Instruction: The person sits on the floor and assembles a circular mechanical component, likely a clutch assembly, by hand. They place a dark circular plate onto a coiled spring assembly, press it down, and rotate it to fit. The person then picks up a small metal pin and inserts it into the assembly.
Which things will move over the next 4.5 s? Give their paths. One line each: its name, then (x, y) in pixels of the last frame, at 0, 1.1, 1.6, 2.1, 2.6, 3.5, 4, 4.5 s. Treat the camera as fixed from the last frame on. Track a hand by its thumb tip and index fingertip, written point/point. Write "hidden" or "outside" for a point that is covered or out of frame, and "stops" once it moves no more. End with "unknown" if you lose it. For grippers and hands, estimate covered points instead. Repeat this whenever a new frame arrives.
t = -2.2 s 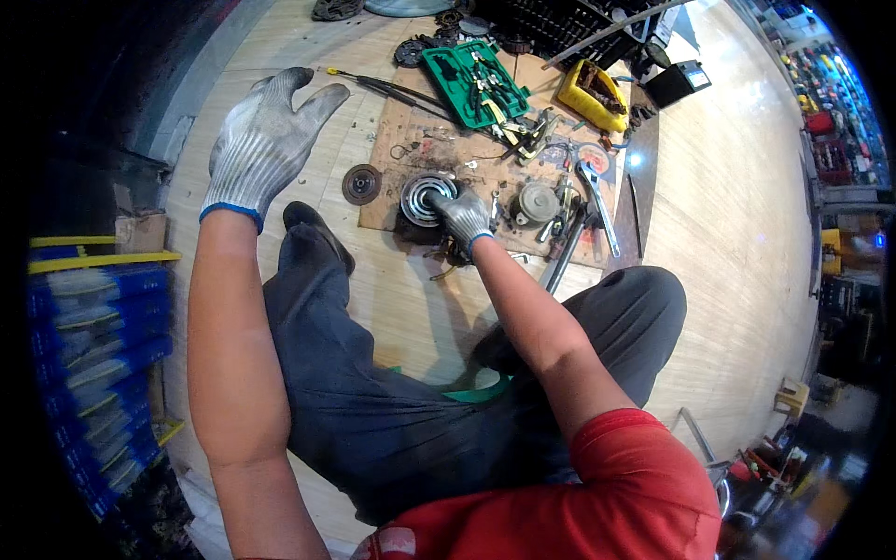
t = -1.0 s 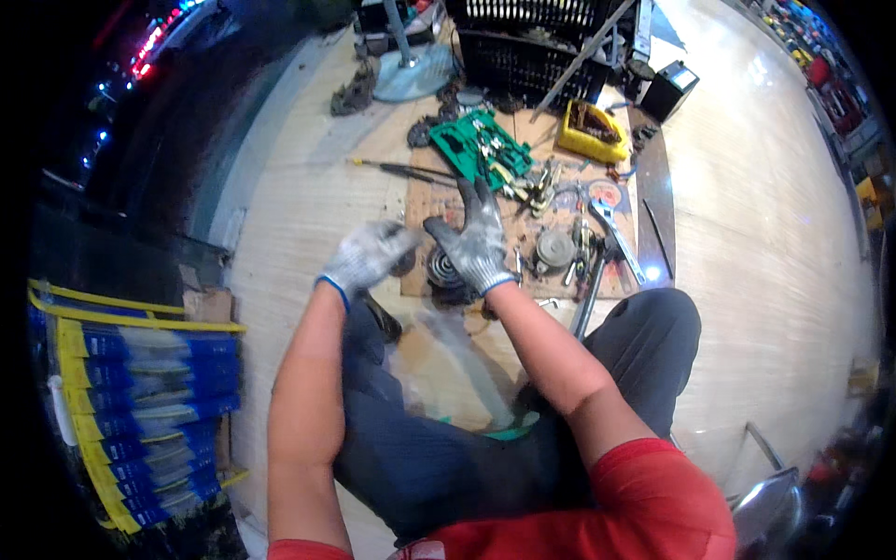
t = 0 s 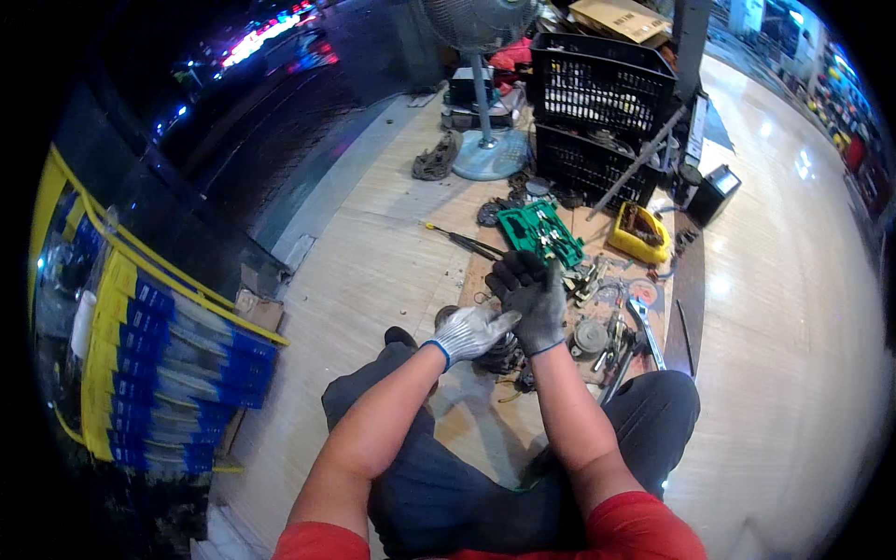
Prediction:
compressor with grooved pulley: (498, 356) (503, 336) stops
left hand: (518, 329)/(502, 319) (473, 366)/(475, 339) (492, 369)/(490, 330) stops
right hand: (560, 258)/(524, 255) (527, 346)/(528, 339) (502, 347)/(500, 337) (509, 344)/(509, 339) (519, 349)/(516, 338) (518, 345)/(517, 337) (517, 351)/(511, 330) (517, 348)/(513, 328)

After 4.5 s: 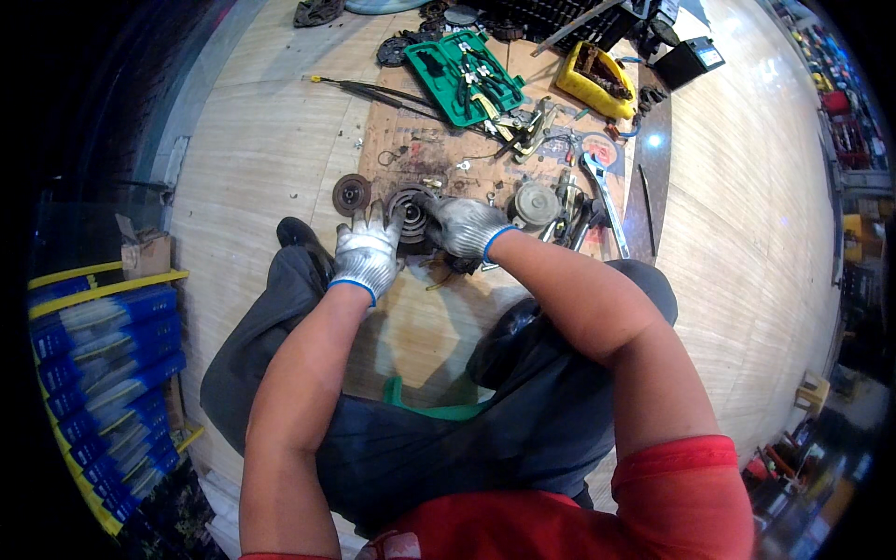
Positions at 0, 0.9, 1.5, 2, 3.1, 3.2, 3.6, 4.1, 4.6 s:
right hand: (432, 233)/(424, 203) (440, 244)/(421, 209) (435, 228)/(442, 222) (435, 234)/(428, 217) (450, 254)/(427, 208) (446, 252)/(427, 209) (450, 254)/(437, 216) (456, 251)/(425, 205) (453, 253)/(421, 206)

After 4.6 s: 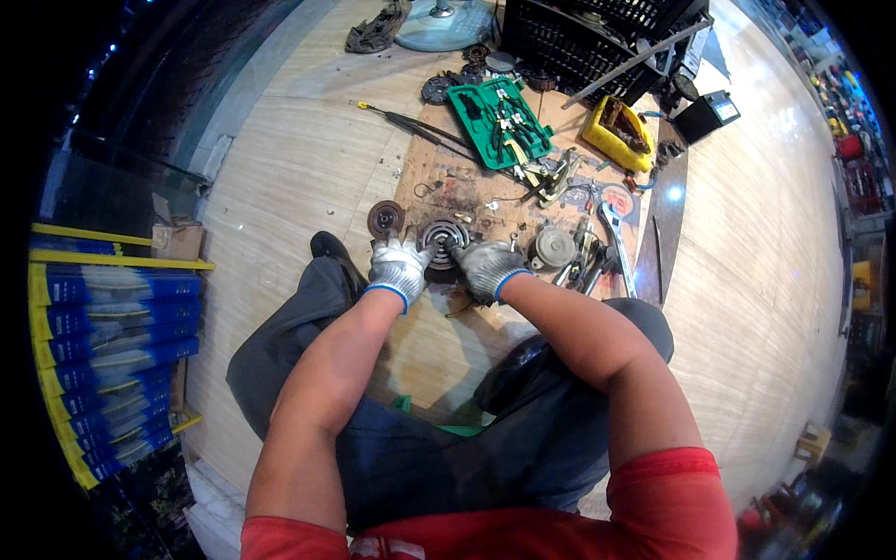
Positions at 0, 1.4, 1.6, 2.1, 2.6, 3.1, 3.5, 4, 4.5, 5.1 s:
dark round clutch plate: (385, 218) (389, 223) (362, 211) (334, 207) (411, 269) (466, 326) (456, 292) (455, 270) (451, 270) (451, 276)
left hand: (421, 281)/(430, 241) (404, 233)/(376, 200) (378, 213)/(352, 202) (273, 199)/(355, 173) (380, 231)/(443, 235) (446, 302)/(452, 299) (438, 292)/(441, 291) (431, 272)/(440, 273) (429, 272)/(437, 278) (430, 277)/(436, 280)
right hand: (475, 283)/(451, 237) (464, 237)/(480, 201) (469, 217)/(486, 184) (383, 257)/(398, 144) (417, 339)/(433, 223) (455, 372)/(460, 288) (447, 329)/(472, 250) (488, 256)/(486, 256) (483, 258)/(482, 252) (479, 266)/(480, 263)

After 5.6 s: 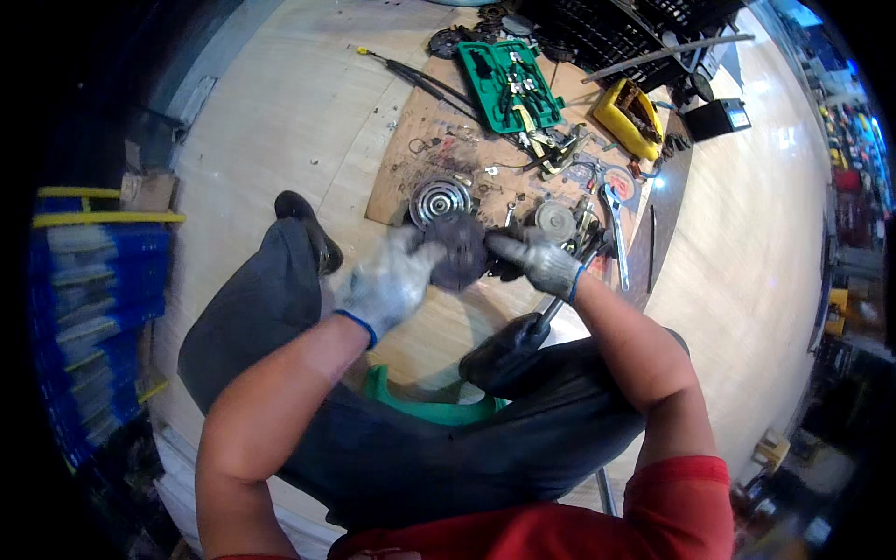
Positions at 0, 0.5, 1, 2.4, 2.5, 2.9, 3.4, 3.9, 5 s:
dark round clutch plate: (455, 251) (265, 115) (377, 1) (325, 74) (323, 80) (363, 93) (398, 222) (414, 226) (566, 273)
left hand: (448, 244)/(428, 240) (239, 66)/(282, 52) (302, 32)/(351, 23) (290, 85)/(295, 85) (290, 92)/(293, 91) (330, 102)/(330, 98) (381, 231)/(395, 221) (386, 239)/(403, 226) (545, 263)/(551, 258)
right hand: (502, 247)/(492, 241) (459, 232)/(493, 179) (442, 232)/(474, 171) (505, 202)/(505, 193) (500, 198)/(503, 185) (499, 174)/(510, 173) (506, 218)/(507, 212) (446, 291)/(452, 285) (582, 231)/(579, 231)

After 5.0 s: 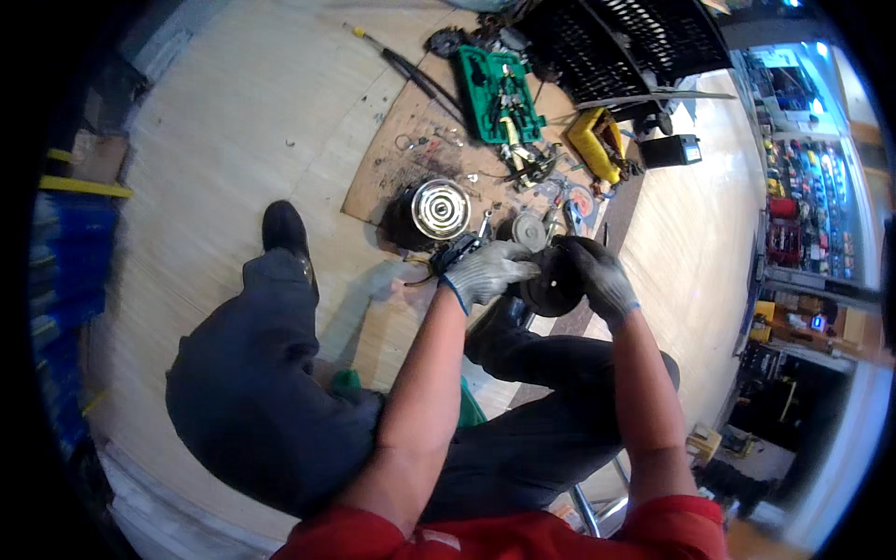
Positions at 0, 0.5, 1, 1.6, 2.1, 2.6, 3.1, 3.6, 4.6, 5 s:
dark round clutch plate: (552, 281) (504, 272) (452, 243) (449, 242) (447, 234) (444, 235) (444, 263) (422, 226) (354, 184) (361, 176)
compressor with grooved pulley: (433, 213) (433, 213) (433, 213) (433, 213) (433, 213) (433, 213) (433, 213) (433, 213) (415, 215) (412, 213)
left hand: (537, 272)/(536, 267) (487, 267)/(487, 271) (427, 224)/(427, 232) (428, 230)/(423, 235) (422, 228)/(415, 229) (418, 228)/(408, 227) (426, 251)/(416, 254) (395, 223)/(392, 228) (349, 199)/(359, 196) (354, 188)/(360, 188)
right hand: (570, 245)/(560, 243) (520, 251)/(519, 249) (480, 239)/(470, 232) (475, 240)/(467, 233) (478, 237)/(470, 230) (476, 240)/(469, 230) (465, 263)/(459, 261) (459, 252)/(456, 249) (453, 193)/(456, 194) (441, 203)/(444, 194)

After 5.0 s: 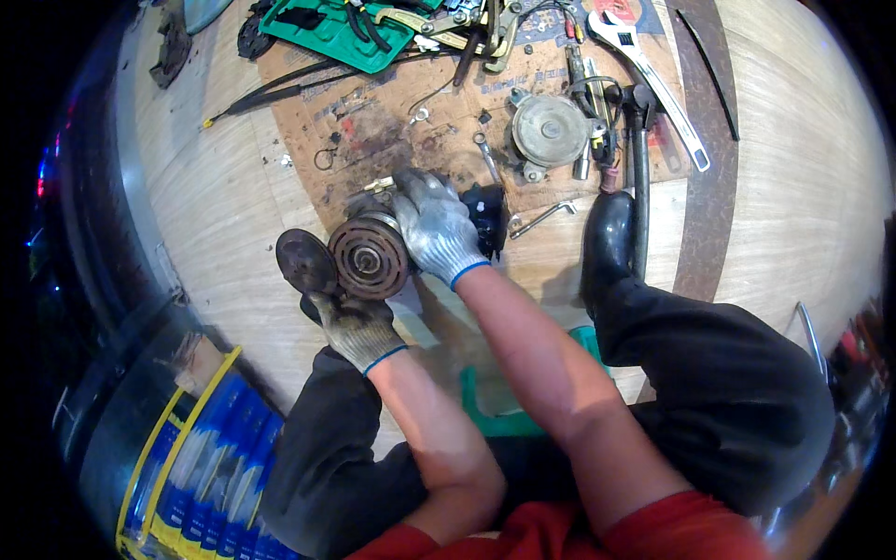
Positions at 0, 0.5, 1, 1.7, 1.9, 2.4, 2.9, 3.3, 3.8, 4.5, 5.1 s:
dark round clutch plate: (307, 262) (310, 254) (341, 259) (382, 231) (383, 231) (380, 239) (391, 227) (393, 223) (387, 232) (387, 223) (391, 229)
compressor with grooved pulley: (375, 249) (375, 252) (338, 386) stops
left hand: (307, 288)/(321, 264) (312, 279)/(325, 258) (314, 292)/(326, 272) (368, 254)/(344, 238) (370, 254)/(344, 236) (366, 251)/(336, 236) (366, 243)/(353, 235) (356, 229)/(352, 217) (350, 241)/(346, 224) (351, 231)/(345, 214) (362, 250)/(359, 238)
right hand: (397, 203)/(402, 177) (406, 203)/(408, 185) (384, 193)/(400, 175) (393, 221)/(406, 197) (396, 214)/(414, 191) (397, 215)/(428, 178) (390, 224)/(428, 174) (395, 221)/(432, 180) (392, 222)/(399, 182) (394, 219)/(391, 184) (376, 217)/(372, 184)

